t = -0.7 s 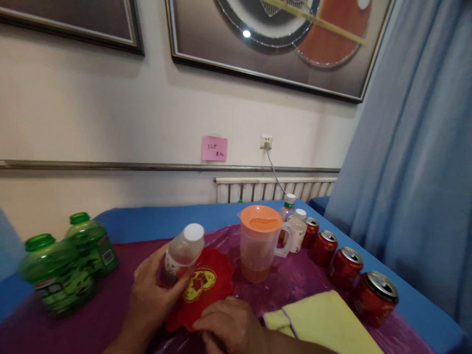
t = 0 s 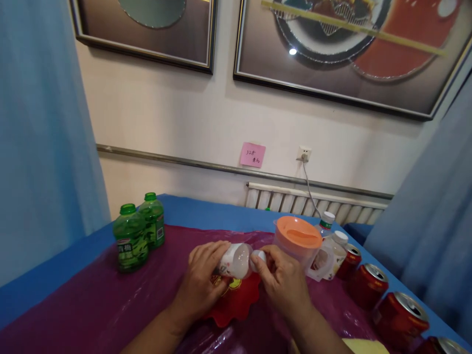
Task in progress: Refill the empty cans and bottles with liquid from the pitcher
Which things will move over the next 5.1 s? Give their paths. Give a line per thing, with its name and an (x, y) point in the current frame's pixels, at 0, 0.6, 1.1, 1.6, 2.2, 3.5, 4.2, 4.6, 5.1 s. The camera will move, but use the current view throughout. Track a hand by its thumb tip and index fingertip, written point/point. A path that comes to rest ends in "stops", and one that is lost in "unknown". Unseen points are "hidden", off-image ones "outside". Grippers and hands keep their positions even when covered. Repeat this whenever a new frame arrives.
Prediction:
white bottle cap: (258, 260) (257, 261) (258, 259) (257, 262) (250, 347) outside stops
clear pitcher with orange lid: (296, 248) (296, 248) (296, 248) (296, 248) (296, 248) (287, 261) (291, 239) (285, 239) (284, 239)
left hand: (227, 274)/(231, 247) (227, 274)/(230, 247) (228, 274)/(229, 247) (233, 279)/(231, 250) (232, 272)/(224, 248) (234, 278)/(230, 251) (236, 286)/(232, 257) (236, 288)/(233, 262) (237, 288)/(233, 264)
right hand: (254, 258)/(257, 260) (255, 262)/(253, 251) (254, 262)/(257, 240) (262, 271)/(250, 251) (247, 352)/(253, 334) (318, 227)/(325, 250) (294, 195)/(314, 208) (286, 197)/(310, 206) (284, 197)/(310, 205)

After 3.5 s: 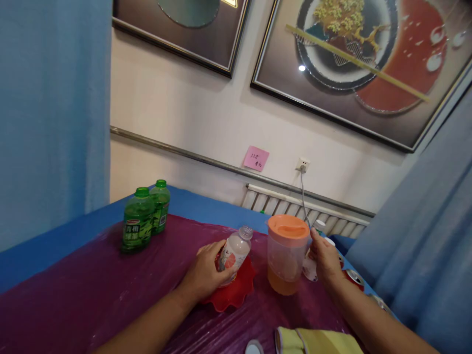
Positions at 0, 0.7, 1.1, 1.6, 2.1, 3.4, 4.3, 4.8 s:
clear pitcher with orange lid: (286, 255) (293, 234) (288, 233) stops
left hand: (233, 267)/(231, 243) (235, 274)/(233, 248) (236, 275)/(234, 252) (236, 276)/(234, 254) stops
right hand: (314, 229)/(317, 250) (299, 197)/(314, 211) (292, 198)/(310, 209) (291, 198)/(311, 208) stops

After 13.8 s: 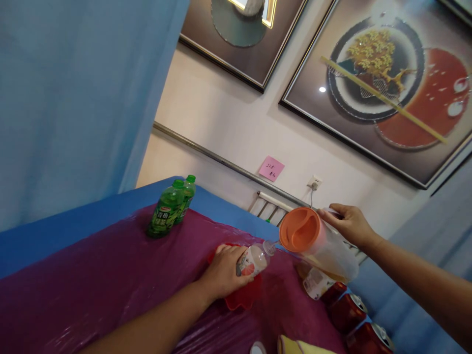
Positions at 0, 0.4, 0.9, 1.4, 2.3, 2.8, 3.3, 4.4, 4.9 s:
clear plastic bottle with grapefruit label: (254, 261) (253, 261) (254, 261) (254, 261) (254, 262) (254, 262) (254, 262) (253, 262) (245, 252)
clear pitcher with orange lid: (319, 243) (320, 244) (320, 244) (320, 244) (320, 244) (320, 245) (320, 246) (309, 251) (308, 256)
left hand: (253, 279)/(251, 258) (253, 279)/(250, 259) (252, 280)/(250, 259) (253, 282)/(250, 260) (253, 281)/(250, 260) (252, 282)/(250, 260) (253, 281)/(250, 260) (251, 281)/(251, 260) (248, 260)/(245, 242)
right hand: (317, 212)/(340, 222) (317, 212)/(341, 222) (318, 211)/(341, 223) (318, 211)/(342, 222) (319, 211)/(342, 222) (319, 212)/(342, 224) (318, 214)/(340, 225) (312, 219)/(329, 231) unknown

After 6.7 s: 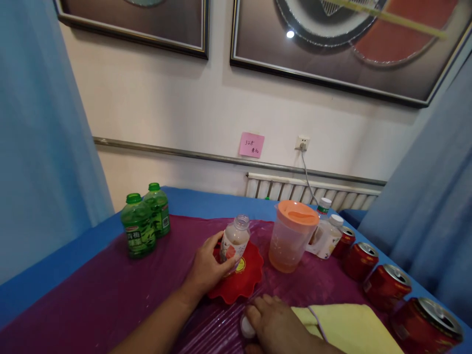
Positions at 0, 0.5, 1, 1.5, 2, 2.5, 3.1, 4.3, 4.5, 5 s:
clear plastic bottle with grapefruit label: (234, 245) (236, 247) (243, 253) (244, 256) stops
white bottle cap: (248, 325) (266, 227) (262, 240) (263, 244) (263, 245) (264, 245) (263, 245) (264, 246) (263, 247) (258, 236)
left hand: (234, 257)/(229, 233) (236, 260)/(230, 236) (240, 266)/(242, 243) (238, 272)/(243, 245) (239, 273)/(244, 246) (240, 274)/(244, 246) (240, 274)/(244, 247) (240, 277)/(246, 248) (239, 277)/(246, 249) (243, 278)/(244, 244)
right hand: (249, 351)/(248, 324) (267, 227)/(270, 223) (260, 246)/(263, 233) (262, 251)/(263, 235) (264, 256)/(267, 232) (263, 257)/(271, 231) (270, 256)/(270, 233) (267, 259)/(267, 243) (265, 258)/(268, 239) (257, 250)/(260, 228)

